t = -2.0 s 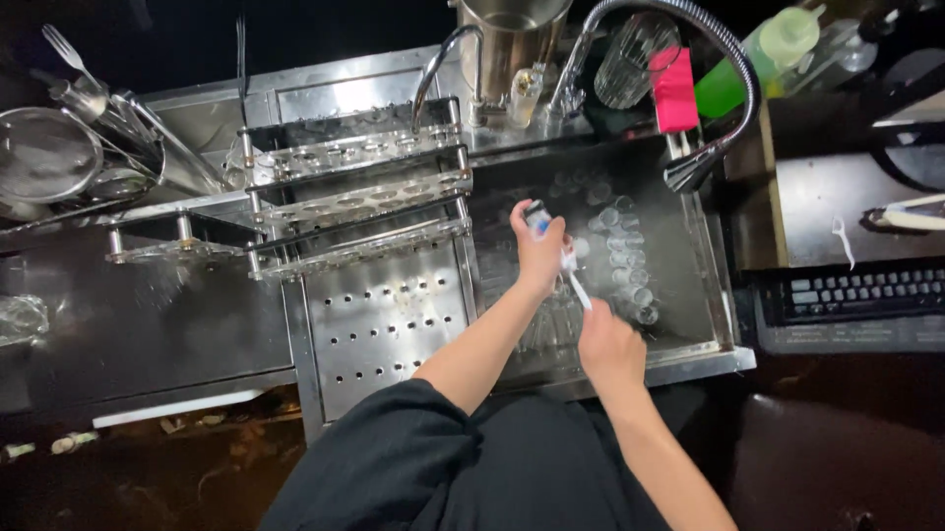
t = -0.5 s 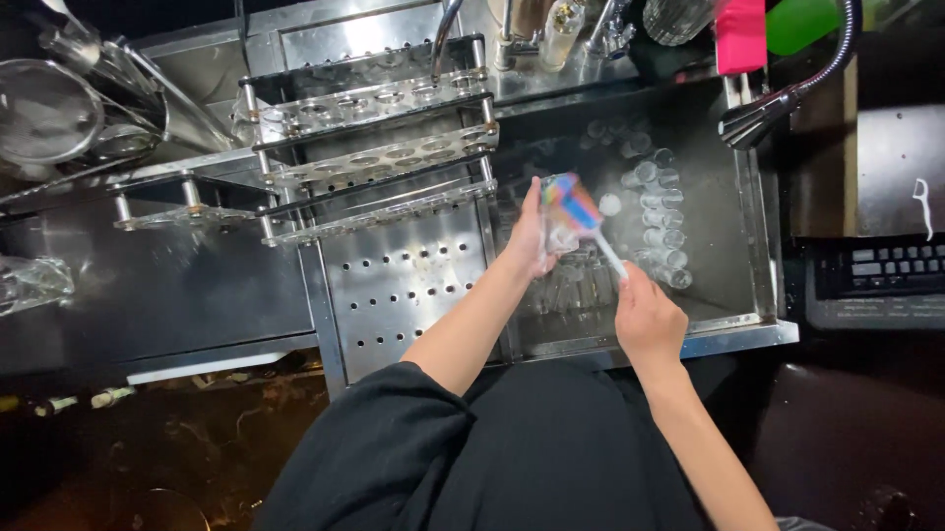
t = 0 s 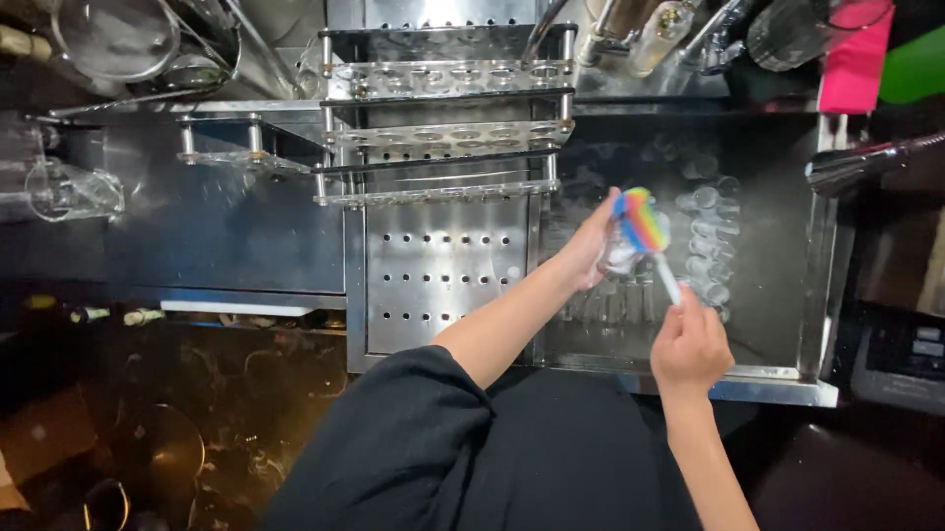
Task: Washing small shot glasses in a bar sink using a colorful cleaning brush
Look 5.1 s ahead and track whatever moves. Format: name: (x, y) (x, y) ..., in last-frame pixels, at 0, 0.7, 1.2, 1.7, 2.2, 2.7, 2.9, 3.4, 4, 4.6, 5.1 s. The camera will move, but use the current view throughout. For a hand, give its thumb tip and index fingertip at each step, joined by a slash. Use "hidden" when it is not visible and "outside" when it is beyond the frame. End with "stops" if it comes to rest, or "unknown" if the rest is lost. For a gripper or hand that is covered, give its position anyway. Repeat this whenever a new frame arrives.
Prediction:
rainbow sponge brush with white handle: (656, 251) (649, 248) (679, 246) (777, 293) (781, 311) (776, 305) (782, 292) (677, 291) (624, 267) (649, 284) (689, 275)
clear shot glass: (625, 242) (620, 215) (626, 216) (636, 260) hidden hidden hidden hidden hidden hidden hidden
clear shot glass: hidden hidden hidden hidden hidden hidden hidden (628, 229) (611, 219) (634, 226) (621, 240)
left hand: (608, 195)/(640, 222) (604, 180)/(632, 205) (615, 178)/(653, 188) (641, 260)/(645, 252) (701, 257)/(677, 246) (689, 297)/(673, 281) (676, 308)/(687, 297) (645, 195)/(636, 187) (631, 208)/(609, 186) (651, 203)/(626, 190) (623, 203)/(658, 220)
right hand: (679, 304)/(681, 288) (673, 296)/(682, 279) (695, 300)/(713, 284) (785, 340)/(801, 332) (787, 349)/(805, 344) (784, 344)/(801, 340) (789, 338)/(804, 334) (674, 358)/(689, 346) (638, 319)/(638, 301) (662, 348)/(664, 322) (679, 345)/(689, 321)

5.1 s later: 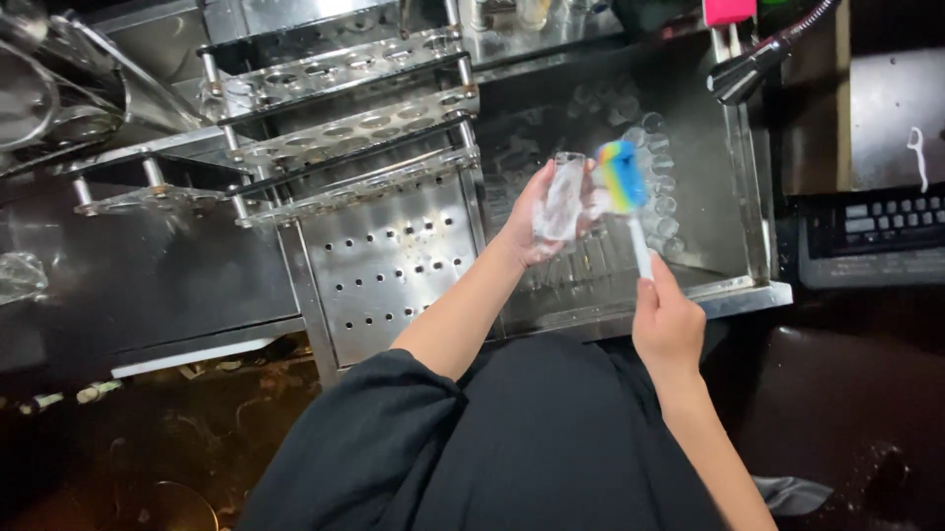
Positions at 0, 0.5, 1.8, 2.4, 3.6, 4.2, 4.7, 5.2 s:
rainbow sponge brush with white handle: (632, 214) (615, 218) (719, 196) (710, 214) (707, 195) (573, 215) (601, 225) (634, 207)
clear shot glass: (561, 196) (570, 197) (569, 217) hidden hidden hidden hidden hidden
clear shot glass: hidden hidden hidden hidden (607, 151) (549, 178) (571, 159) (574, 195)
left hand: (554, 159)/(591, 168) (537, 166)/(578, 188) (586, 215)/(578, 214) (622, 200)/(614, 194) (606, 154)/(588, 139) (564, 162)/(531, 143) (580, 131)/(551, 121) (559, 165)/(591, 174)
right hand: (639, 283)/(643, 258) (626, 285)/(630, 259) (726, 256)/(731, 238) (720, 263)/(726, 250) (715, 256)/(722, 245) (593, 262)/(596, 246) (621, 286)/(610, 264) (647, 278)/(649, 256)

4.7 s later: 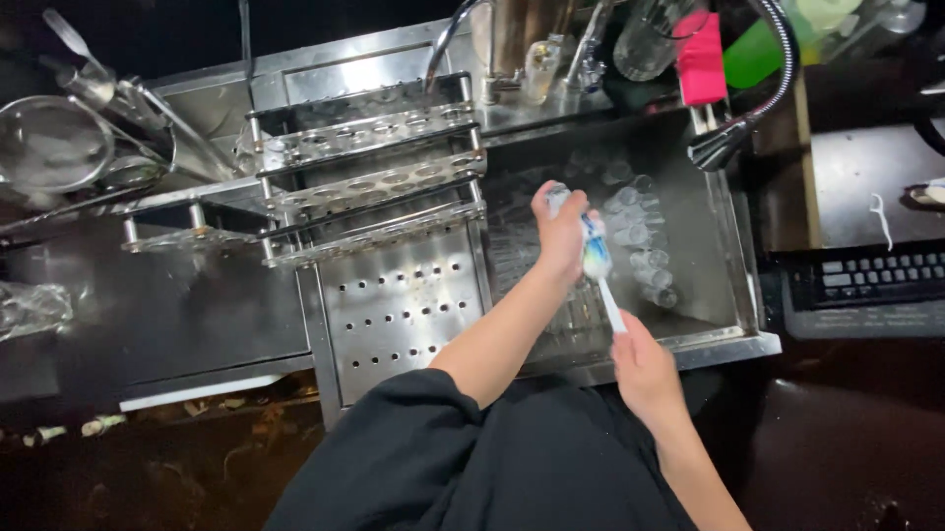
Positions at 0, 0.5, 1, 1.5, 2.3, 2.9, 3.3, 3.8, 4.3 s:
rainbow sponge brush with white handle: (600, 276) (630, 260) (603, 262) (607, 265) (699, 248) (696, 258) (697, 261) (702, 267) (709, 264)
clear shot glass: (571, 215) (575, 248) (562, 250) (562, 252) (584, 279) (614, 264) hidden hidden hidden
left hand: (580, 191)/(553, 182) (561, 221)/(590, 229) (534, 217)/(577, 229) (536, 227)/(576, 240) (594, 272)/(592, 278) (628, 265)/(603, 271) (593, 299)/(584, 292) (595, 283)/(600, 273) (561, 279)/(573, 267)
right hand: (620, 333)/(609, 313) (644, 327)/(645, 306) (625, 321)/(622, 298) (629, 323)/(626, 305) (717, 299)/(724, 285) (711, 300)/(720, 291) (712, 302)/(721, 294) (715, 304)/(724, 296) (724, 308)/(730, 296)

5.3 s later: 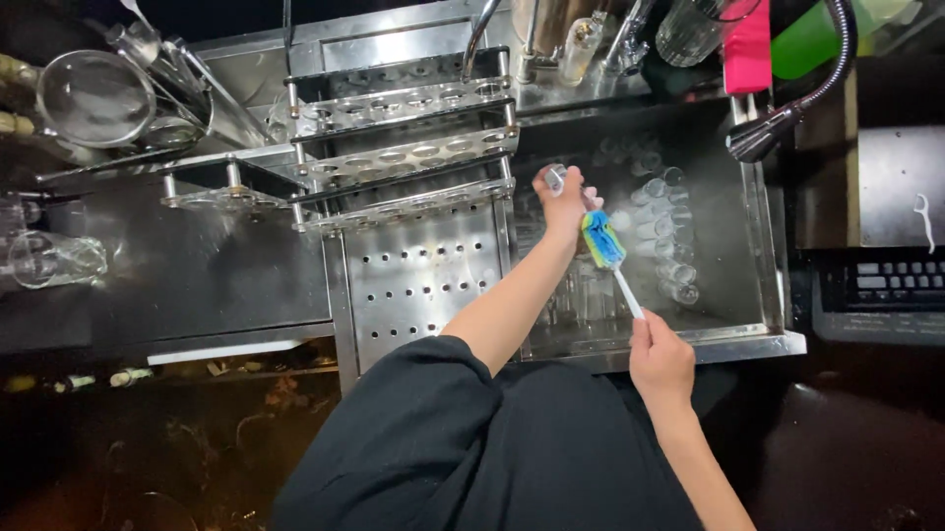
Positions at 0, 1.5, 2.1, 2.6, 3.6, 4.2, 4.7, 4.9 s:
rainbow sponge brush with white handle: (614, 267) (609, 256) stops
clear shot glass: (569, 192) (597, 229) (582, 226) (579, 223) (587, 220) stops
left hand: (576, 167)/(556, 167) (582, 192)/(613, 200) (558, 200)/(597, 210) (555, 200)/(591, 207) (572, 195)/(598, 207) (588, 200)/(601, 210) (585, 204)/(610, 212) (580, 202)/(602, 210)
right hand: (635, 321)/(637, 313) (632, 303)/(629, 301) (630, 301)/(629, 297) (628, 301)/(623, 296) (630, 302)/(631, 293) stops

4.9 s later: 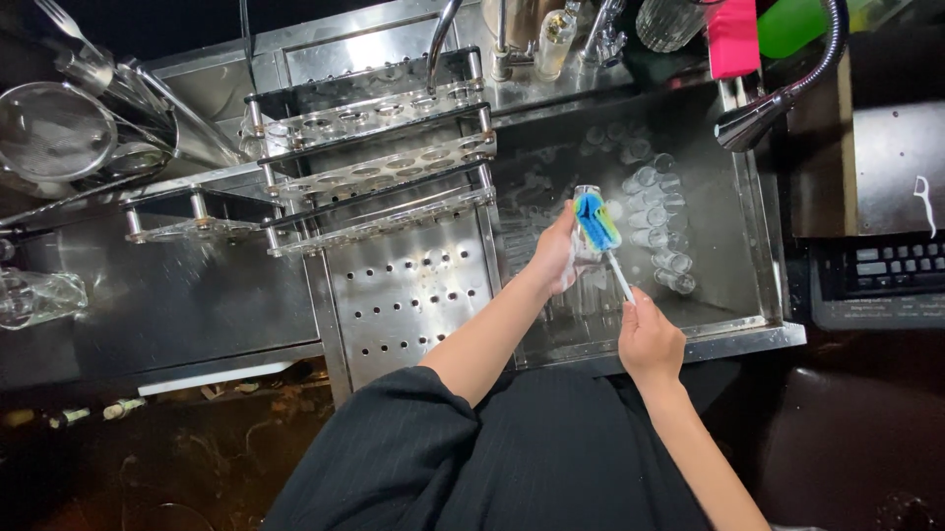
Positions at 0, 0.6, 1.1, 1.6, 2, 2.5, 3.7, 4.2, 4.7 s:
rainbow sponge brush with white handle: (608, 251) (608, 253) (607, 252) (607, 251) (610, 249) (643, 240) (724, 247) (736, 252) (739, 243)
clear shot glass: (588, 223) (582, 224) (583, 222) (581, 227) (583, 235) (591, 244) (632, 265) hidden hidden
left hand: (572, 205)/(595, 211) (569, 202)/(591, 209) (562, 203)/(592, 212) (557, 197)/(592, 210) (559, 198)/(597, 220) (604, 226)/(605, 230) (648, 273)/(628, 262) (597, 252)/(596, 262) (602, 247)/(600, 273)
right hand: (629, 304)/(633, 290) (628, 306)/(631, 293) (626, 306)/(630, 293) (628, 305)/(631, 293) (629, 302)/(633, 290) (660, 294)/(664, 285) (742, 293)/(732, 290) (748, 298)/(731, 300) (751, 292)/(737, 289)

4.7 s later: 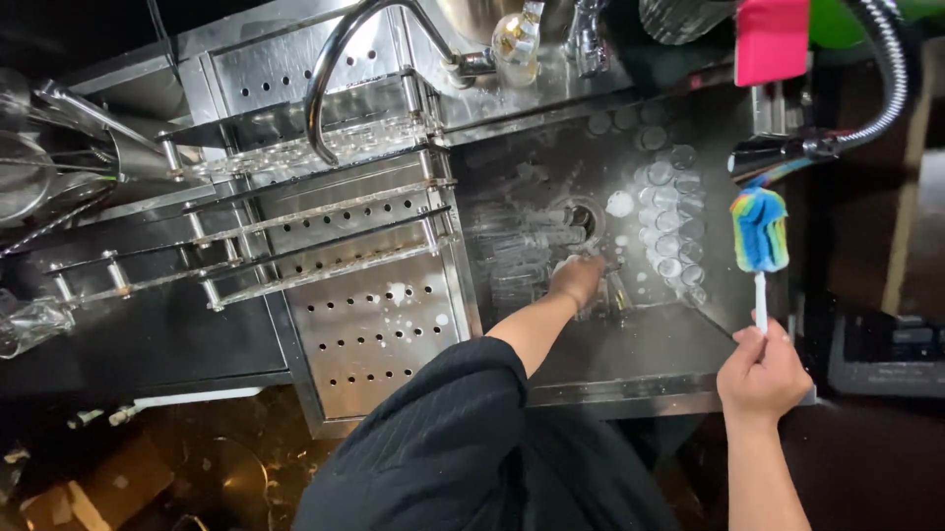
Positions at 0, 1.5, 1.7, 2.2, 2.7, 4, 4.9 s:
rainbow sponge brush with white handle: (760, 271) (678, 246) (700, 253) (684, 214) (594, 43) (569, 38) (618, 26)
clear shot glass: (588, 283) (562, 282) (561, 270) (514, 263) (504, 283) (518, 121) (522, 116)
left hand: (601, 256)/(598, 286) (541, 280)/(543, 211) (543, 271)/(539, 204) (506, 270)/(493, 210) (499, 287)/(490, 242) (562, 129)/(520, 45) (565, 120)/(517, 43)
right hand: (764, 333)/(750, 325) (593, 320)/(609, 329) (601, 316)/(612, 324) (601, 276)/(608, 283) (559, 38)/(591, 66) (568, 65)/(521, 39) (599, 45)/(626, 38)

